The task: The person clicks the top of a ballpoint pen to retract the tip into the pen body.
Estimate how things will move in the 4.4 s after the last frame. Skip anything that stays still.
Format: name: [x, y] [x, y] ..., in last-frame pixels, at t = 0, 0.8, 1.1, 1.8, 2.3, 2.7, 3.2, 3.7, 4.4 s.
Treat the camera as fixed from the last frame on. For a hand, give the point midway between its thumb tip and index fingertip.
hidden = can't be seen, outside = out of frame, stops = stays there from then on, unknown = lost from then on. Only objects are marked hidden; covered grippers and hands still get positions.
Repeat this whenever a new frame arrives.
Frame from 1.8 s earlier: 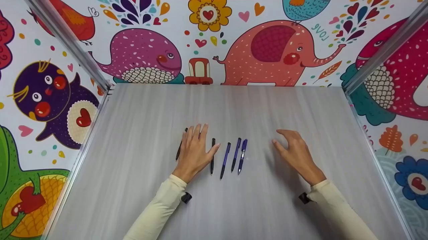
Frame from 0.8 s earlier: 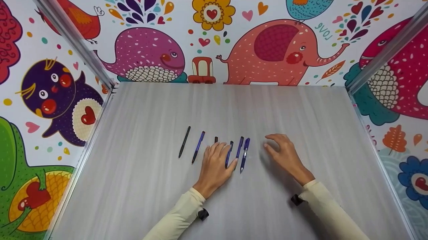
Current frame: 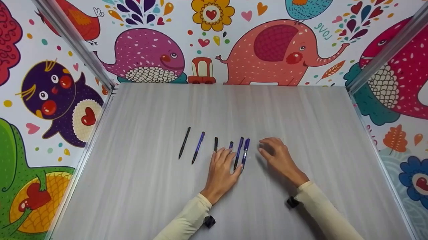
right hand: [259, 149] [255, 150] [254, 150] [252, 147] [250, 145] [249, 144] [249, 145] [254, 144] [259, 140]

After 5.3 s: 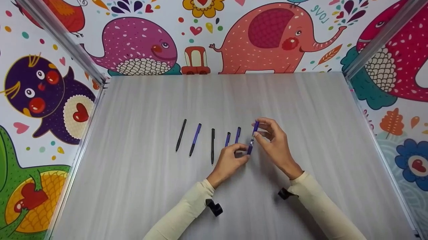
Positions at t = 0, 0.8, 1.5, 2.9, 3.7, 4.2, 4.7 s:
left hand: [250, 156] [253, 163] [252, 161] [249, 159] [239, 154] [235, 147] [237, 146]
right hand: [255, 130] [251, 133] [251, 135] [258, 132] [262, 139] [263, 145] [267, 149]

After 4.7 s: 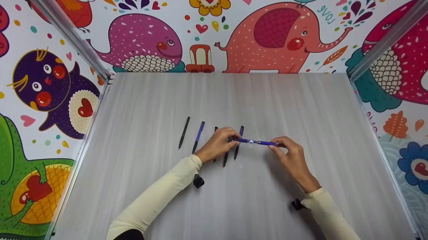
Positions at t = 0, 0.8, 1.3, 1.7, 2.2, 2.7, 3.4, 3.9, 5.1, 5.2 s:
purple pen with silver markings: [256, 142] [261, 144] [268, 141] [274, 139] [277, 138] [280, 138] stops
left hand: [240, 144] [246, 142] [252, 136] [258, 132] [262, 131] [267, 131] [271, 131] [268, 124] [249, 129] [248, 130]
right hand: [269, 148] [275, 154] [279, 153] [283, 150] [287, 149] [290, 149] [294, 150] [296, 146] [278, 139] [277, 139]

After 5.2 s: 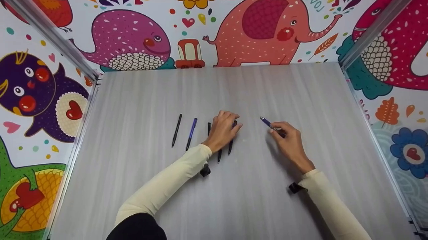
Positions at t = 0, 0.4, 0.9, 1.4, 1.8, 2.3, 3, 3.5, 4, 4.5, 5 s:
purple pen with black grip: [232, 140] [232, 140] [232, 140] [232, 140] [232, 140] [232, 140] [232, 136] [232, 135] [236, 132] [240, 132] [245, 135]
left hand: [241, 124] [235, 130] [232, 137] [231, 143] [231, 147] [232, 148] [231, 149] [232, 148] [235, 143] [239, 143] [248, 146]
right hand: [270, 132] [264, 131] [256, 132] [248, 131] [244, 130] [241, 129] [236, 127] [237, 128] [244, 121] [248, 119] [249, 121]

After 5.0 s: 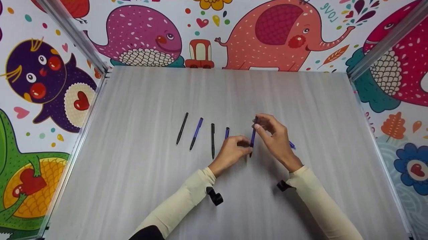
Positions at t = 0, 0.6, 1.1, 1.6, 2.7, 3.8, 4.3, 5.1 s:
purple pen with black grip: [253, 138] [254, 139] [254, 141] [254, 141] [256, 143] [260, 138] [261, 139] [261, 142]
left hand: [252, 150] [254, 153] [254, 154] [254, 154] [256, 156] [251, 149] [248, 143] [251, 137]
right hand: [255, 124] [255, 128] [255, 130] [255, 130] [257, 132] [275, 133] [277, 143] [273, 157]

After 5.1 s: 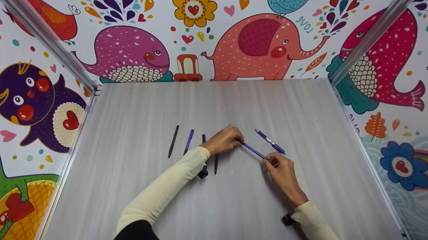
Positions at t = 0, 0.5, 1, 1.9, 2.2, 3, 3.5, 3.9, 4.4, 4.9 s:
left hand: [241, 145] [242, 144] [243, 145] [246, 143] [246, 143] [244, 134] [240, 135] [235, 141] [227, 153] [219, 160]
right hand: [264, 164] [263, 166] [264, 167] [267, 165] [267, 165] [266, 160] [255, 155] [248, 152] [239, 149] [228, 146]

